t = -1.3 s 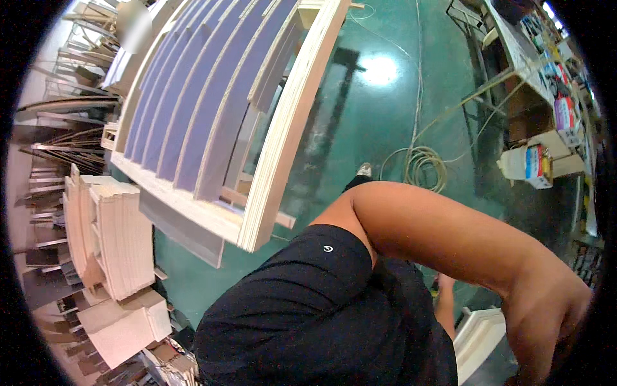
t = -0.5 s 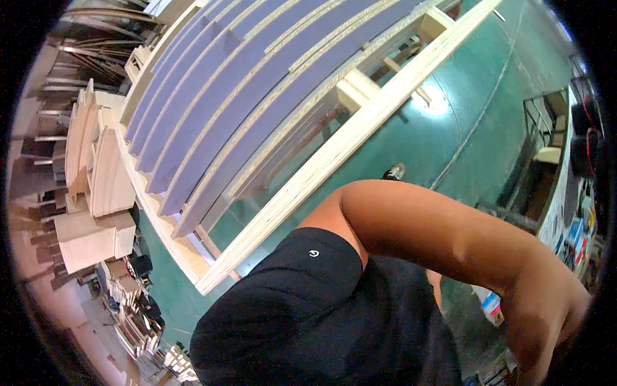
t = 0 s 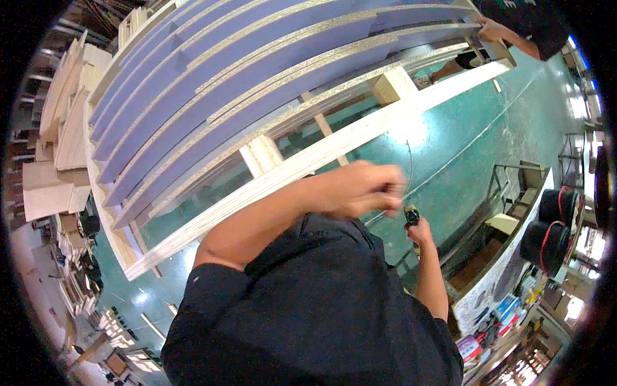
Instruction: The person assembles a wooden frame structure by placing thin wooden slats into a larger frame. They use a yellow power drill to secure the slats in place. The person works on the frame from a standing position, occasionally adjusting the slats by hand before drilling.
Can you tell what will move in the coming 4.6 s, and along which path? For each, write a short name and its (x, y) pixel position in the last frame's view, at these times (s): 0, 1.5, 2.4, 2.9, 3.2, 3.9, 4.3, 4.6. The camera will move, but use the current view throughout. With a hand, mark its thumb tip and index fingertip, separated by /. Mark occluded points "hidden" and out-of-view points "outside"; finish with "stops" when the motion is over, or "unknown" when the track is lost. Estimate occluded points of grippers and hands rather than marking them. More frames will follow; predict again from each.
yellow pneumatic nail gun: (412, 217) (419, 134) (253, 82) (347, 39) (398, 32) (393, 34) (393, 9) (384, 4)
left hand: (399, 209)/(389, 206) (237, 131)/(227, 116) (234, 119)/(235, 113) (249, 118)/(242, 106) (325, 76)/(320, 64) (334, 73)/(334, 66) (357, 38)/(345, 24) (341, 35)/(343, 32)
right hand: (407, 226)/(410, 222) (432, 148)/(414, 124) (267, 92)/(256, 70) (364, 49)/(349, 37) (418, 42)/(403, 28) (411, 43)/(396, 32) (410, 14)/(402, 11) (405, 10)/(392, 8)

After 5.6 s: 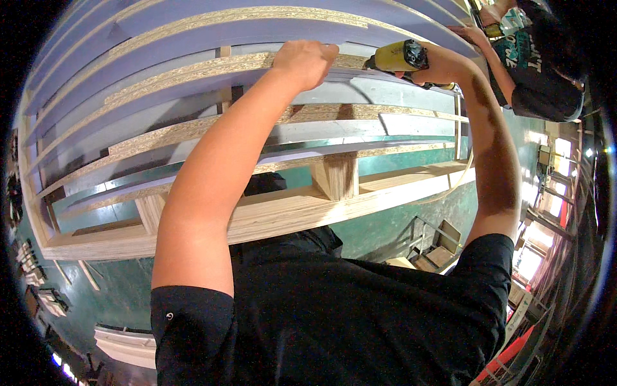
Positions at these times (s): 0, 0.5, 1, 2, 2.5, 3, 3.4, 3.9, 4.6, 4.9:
yellow pneumatic nail gun: (399, 58) (393, 57) (173, 58) (101, 59) (94, 44) (105, 17) outside outside (398, 21) (392, 9)
left hand: (318, 61)/(324, 56) (320, 70)/(323, 60) (138, 106)/(136, 85) (132, 86)/(128, 70) (142, 59)/(139, 48) (138, 51)/(136, 35) (148, 23)/(144, 10) (150, 20)/(149, 7) (262, 23)/outside (316, 25)/(317, 11)
right hand: (411, 81)/(401, 64) (411, 78)/(400, 64) (242, 62)/(231, 33) (163, 51)/(162, 33) (145, 38)/(150, 22) (156, 14)/(160, 3) outside outside (391, 36)/(386, 28) (393, 32)/(384, 23)

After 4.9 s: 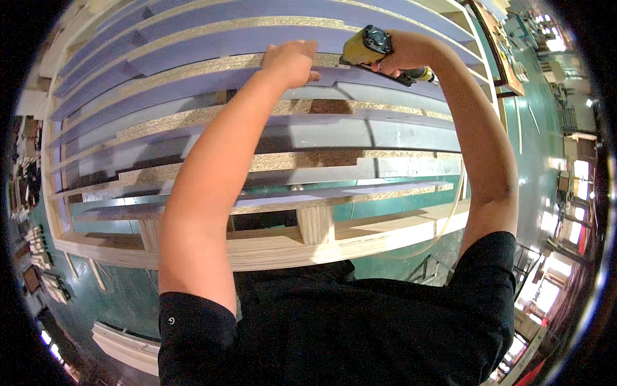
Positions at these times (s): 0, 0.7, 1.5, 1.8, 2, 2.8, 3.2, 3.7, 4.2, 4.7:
yellow pneumatic nail gun: (367, 48) (368, 44) (358, 4) (360, 6) (433, 50) (337, 359) (340, 359) (352, 364) stops
left hand: (308, 68)/(309, 53) (308, 69)/(308, 61) (313, 37)/(313, 27) (309, 37)/(311, 29) (309, 38)/(309, 22) (316, 131)/(312, 126) (266, 313)/(265, 310) (188, 294)/(187, 296) (161, 301)/(162, 302) (159, 324)/(165, 323)
right hand: (381, 71)/(374, 62) (376, 67)/(368, 59) (369, 27)/(365, 23) (371, 32)/(370, 27) (427, 79)/(430, 72) (325, 353)/(326, 358) (331, 354)/(335, 361) (332, 310)/(336, 308) (181, 261)/(180, 259) (136, 249)/(138, 246)

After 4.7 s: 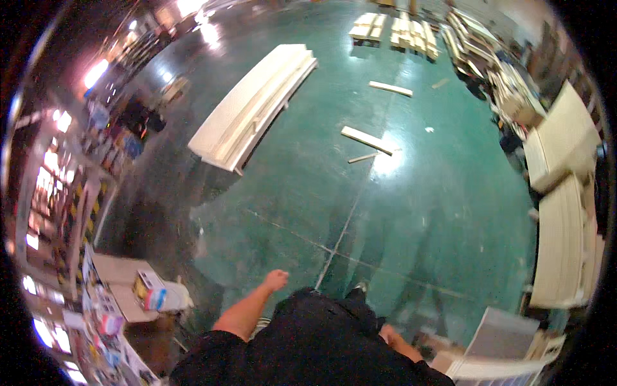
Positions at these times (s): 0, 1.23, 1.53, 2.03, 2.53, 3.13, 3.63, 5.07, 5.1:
bundle of long pale wooden slats: hidden (254, 114) (254, 114) (252, 120) (254, 123) (252, 143) (243, 125) (187, 163) (187, 163)
left hand: (286, 278)/(282, 283) (226, 180)/(227, 184) (213, 161)/(216, 165) (220, 159)/(222, 162) (224, 157)/(225, 163) (227, 158)/(226, 163) (218, 152)/(220, 157) (204, 123)/(212, 131) (204, 123)/(212, 131)
right hand: (377, 329)/(376, 331) (307, 172)/(310, 172) (237, 150)/(239, 151) (220, 152)/(225, 157) (223, 151)/(231, 154) (227, 152)/(238, 158) (217, 155)/(224, 160) (122, 205)/(132, 217) (122, 204)/(132, 216)

